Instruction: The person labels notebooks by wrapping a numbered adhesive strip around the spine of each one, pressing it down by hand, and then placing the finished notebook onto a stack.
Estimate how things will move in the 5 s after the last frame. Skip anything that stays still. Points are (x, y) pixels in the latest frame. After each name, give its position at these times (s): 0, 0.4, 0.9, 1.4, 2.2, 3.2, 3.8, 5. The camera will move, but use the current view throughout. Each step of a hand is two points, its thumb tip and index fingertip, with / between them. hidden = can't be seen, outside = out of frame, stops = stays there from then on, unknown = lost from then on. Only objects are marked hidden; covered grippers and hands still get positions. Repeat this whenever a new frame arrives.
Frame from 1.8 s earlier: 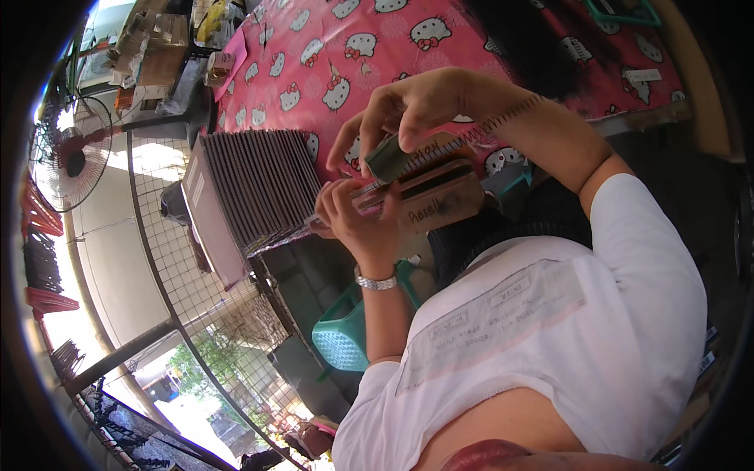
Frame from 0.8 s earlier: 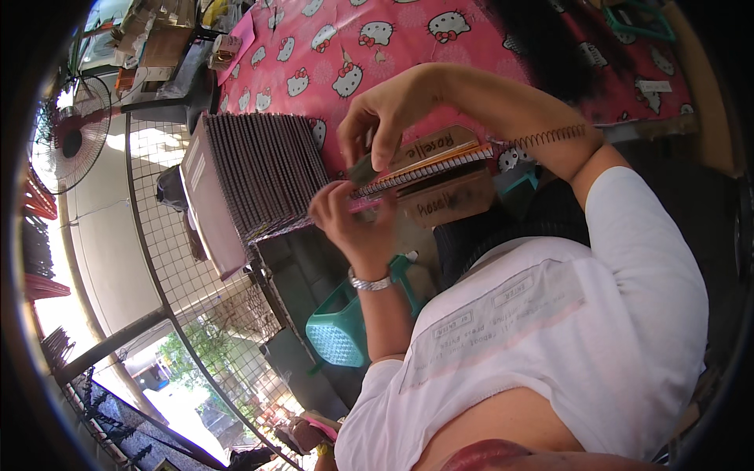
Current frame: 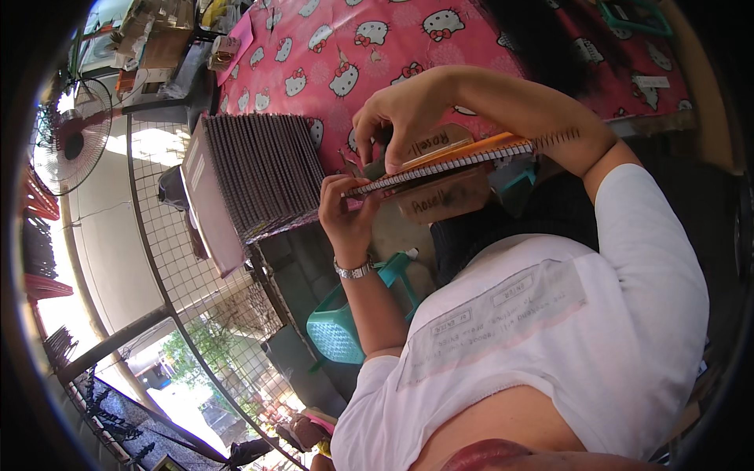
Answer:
orange notebook: (438, 161) (436, 149) (433, 133) (445, 112) (164, 169) (214, 174) hidden hidden
dark green rubber pad: (377, 159) (438, 62) (447, 52) stops
blue-handled pliers: (512, 113) (512, 113) (523, 123) (355, 231) (266, 211) hidden (195, 156) (493, 99)
pale glossy spiral notebook: (211, 203) (211, 203) (211, 203) (211, 203) (211, 203) (110, 211) (207, 176) (198, 190)
black spiral coil: (465, 160) (452, 135) (429, 112) (412, 98) (113, 218) (236, 143) hidden hidden
left hand: (369, 192)/(354, 182) (352, 181)/(341, 170) (343, 158)/(338, 150) (349, 166)/(344, 154) (156, 268)/(153, 268) (207, 239)/(202, 235) (195, 234)/(193, 231) (211, 136)/(187, 137)
right hand: (396, 181)/(369, 181) (437, 76)/(421, 59) (520, 105)/(520, 72) (405, 212)/(372, 162) (283, 209)/(285, 196) (64, 221)/(60, 181) (209, 175)/(206, 149) (477, 121)/(474, 100)

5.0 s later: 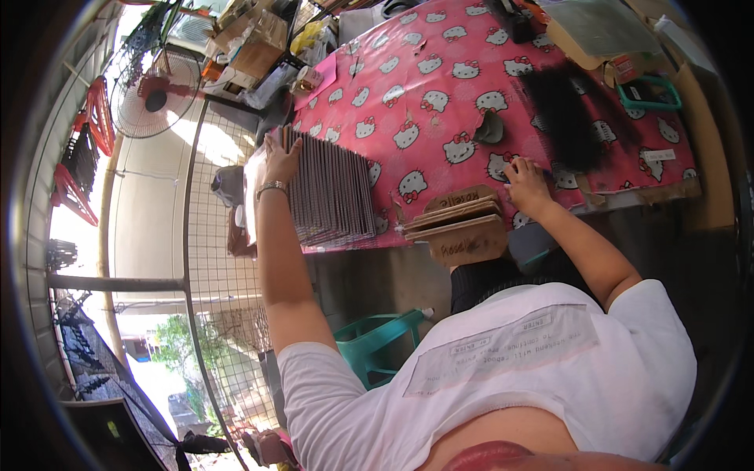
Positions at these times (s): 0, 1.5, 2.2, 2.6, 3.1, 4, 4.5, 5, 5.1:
bundle of unbound notebooks: hidden (690, 131) (690, 131) (690, 131) (694, 138) (723, 130) (464, 40) (410, 147) (408, 153)
left hand: (284, 149)/(262, 142) (478, 229)/(489, 181) (475, 229)/(486, 196) (475, 228)/(485, 200) (479, 223)/(490, 196) (486, 225)/(495, 203) (489, 219)/(485, 179) (282, 400)/(273, 388) (262, 405)/(269, 403)
right hand: (504, 191)/(504, 172) (692, 151)/(693, 163) (695, 145)/(692, 154) (700, 152)/(695, 160) (701, 150)/(692, 159) unknown

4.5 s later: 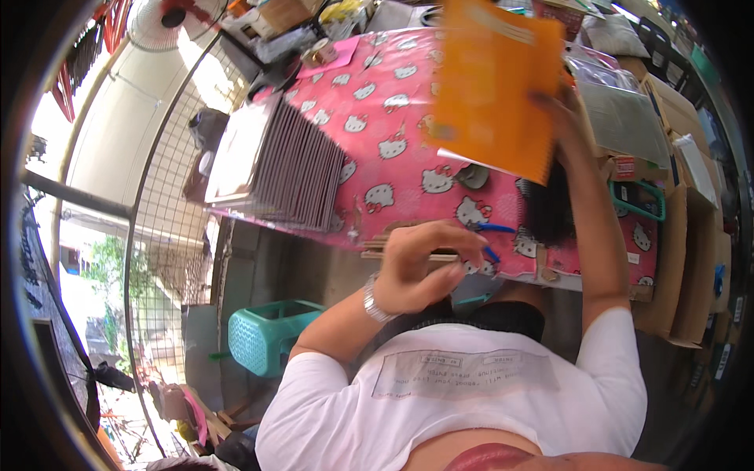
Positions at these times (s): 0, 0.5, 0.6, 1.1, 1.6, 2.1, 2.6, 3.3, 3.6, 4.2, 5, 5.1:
bundle of unbound notebooks: (495, 88) (399, 160) stops
light blue notebook: hidden (395, 149) (391, 155) (391, 157) (393, 155) (389, 156) (388, 151) (429, 230) (395, 237) (401, 247) (401, 255) (402, 255)
left hand: (448, 276)/(458, 239) (219, 386)/(214, 376) (198, 383)/(206, 386) (229, 182)/(213, 183) (238, 186)/(235, 177) (238, 185)/(224, 186) (381, 181)/(376, 156) (387, 232)/(388, 221) (448, 250)/(447, 233) (462, 272)/(446, 260) (445, 278)/(455, 272) (446, 277)/(455, 271)
right hand: (528, 97)/(534, 80) (399, 187)/(387, 176) (399, 197)/(388, 180) (401, 194)/(398, 182) (402, 190)/(402, 179) (400, 190)/(401, 181) (397, 176)/(400, 173) (452, 246)/(463, 221) (436, 261)/(454, 233) (593, 171)/(595, 167) (480, 280)/(471, 273) (480, 281)/(472, 276)

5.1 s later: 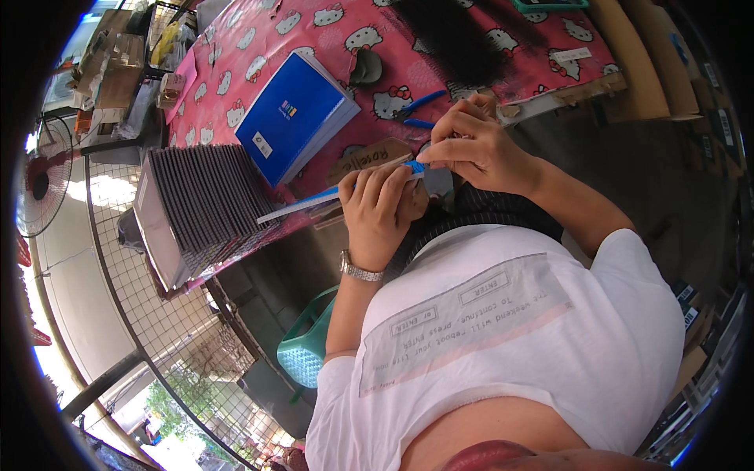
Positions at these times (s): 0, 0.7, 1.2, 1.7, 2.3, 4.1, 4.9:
dark green rubber pad: (365, 67) (365, 67) (363, 75) (423, 141) (418, 165) (332, 183) (346, 195)
light blue notebook: (342, 193) (334, 188) (335, 181) (348, 191) (334, 204) (360, 203) (382, 194)
black spiral coil: (426, 165) (433, 155) (434, 171) (407, 164) (408, 184) (411, 196) (401, 205)
left hand: (404, 181)/(407, 168) (413, 172)/(410, 153) (416, 182)/(407, 166) (400, 179)/(381, 169) (405, 191)/(381, 177) (326, 235)/(302, 227) (329, 233)/(311, 221)
right hand: (440, 159)/(426, 160) (434, 156)/(404, 129) (369, 90)/(358, 74) (448, 157)/(407, 159) (434, 187)/(393, 182) (345, 216)/(319, 212) (358, 202)/(329, 201)

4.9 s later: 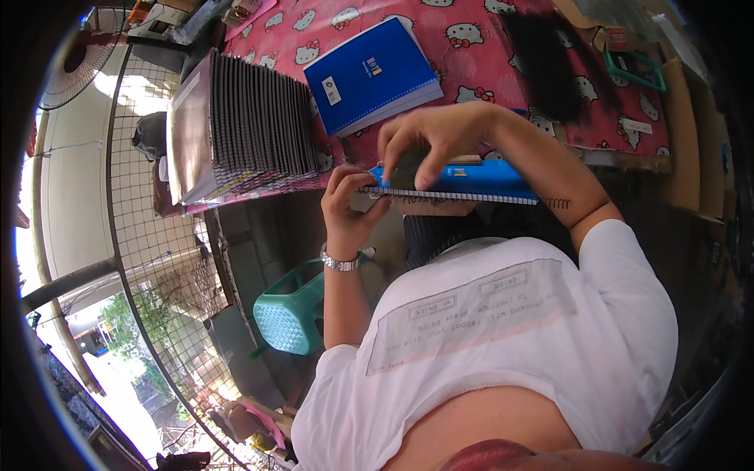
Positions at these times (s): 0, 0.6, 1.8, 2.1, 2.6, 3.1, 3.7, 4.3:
dark green rubber pad: (406, 168) (493, 65) stops
blue-handled pliers: hidden (506, 117) (454, 159) (491, 115) (495, 118) stops
light blue notebook: (454, 180) (451, 164) (313, 83) (175, 116) (191, 122) stops
dark blue notebook: (370, 73) (370, 73) (370, 73) (370, 73) (365, 69) (365, 67) (359, 61) (385, 33)
black spiral coil: (469, 197) (450, 156) (259, 57) (137, 133) hidden hidden hidden hidden
left hand: (381, 198)/(371, 180) (370, 158)/(366, 146) (212, 157)/(212, 152) (143, 181)/(141, 178) (168, 182)/(166, 181) (232, 110)/(214, 106) (389, 102)/(384, 81) (345, 56)/(351, 43)
right hand: (430, 179)/(399, 167) (503, 127)/(502, 94) (445, 162)/(434, 122) (487, 121)/(488, 101) (421, 91)/(413, 82) (413, 82)/(410, 79) (408, 83)/(407, 78) (422, 58)/(421, 19)

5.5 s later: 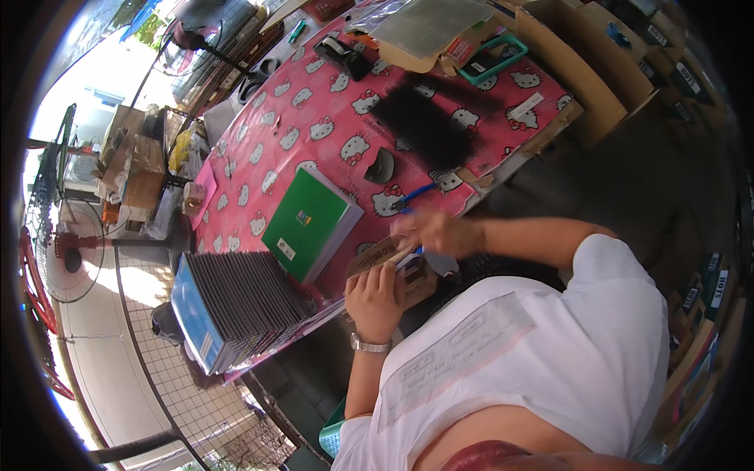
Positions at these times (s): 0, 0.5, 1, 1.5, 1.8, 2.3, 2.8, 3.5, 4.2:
dark green rubber pad: (379, 166) (379, 166) (379, 166) (379, 166) (379, 166) (379, 166) (379, 166) (375, 175) (415, 255)
dark blue notebook: (359, 283) (358, 284) (353, 293) (350, 300) (349, 299) (350, 299) (350, 300) (366, 290) (360, 300)
black spiral coil: hidden hidden hidden (396, 124) (421, 248) (420, 249) (430, 246) (438, 269) (422, 275)
left hand: (397, 275)/(391, 266) (399, 268)/(392, 261) (417, 249)/(401, 259) (410, 272)/(403, 259) (407, 266)/(405, 254) (406, 266)/(401, 255) (411, 268)/(405, 254) (423, 279)/(417, 272) (414, 285)/(393, 284)
right hand: (416, 233)/(405, 217) (445, 89)/(442, 85) (433, 164)/(437, 161) (397, 118)/(394, 115) (430, 251)/(416, 246) (427, 250)/(411, 247) (431, 252)/(413, 240) (385, 189)/(374, 168) (436, 269)/(409, 270)

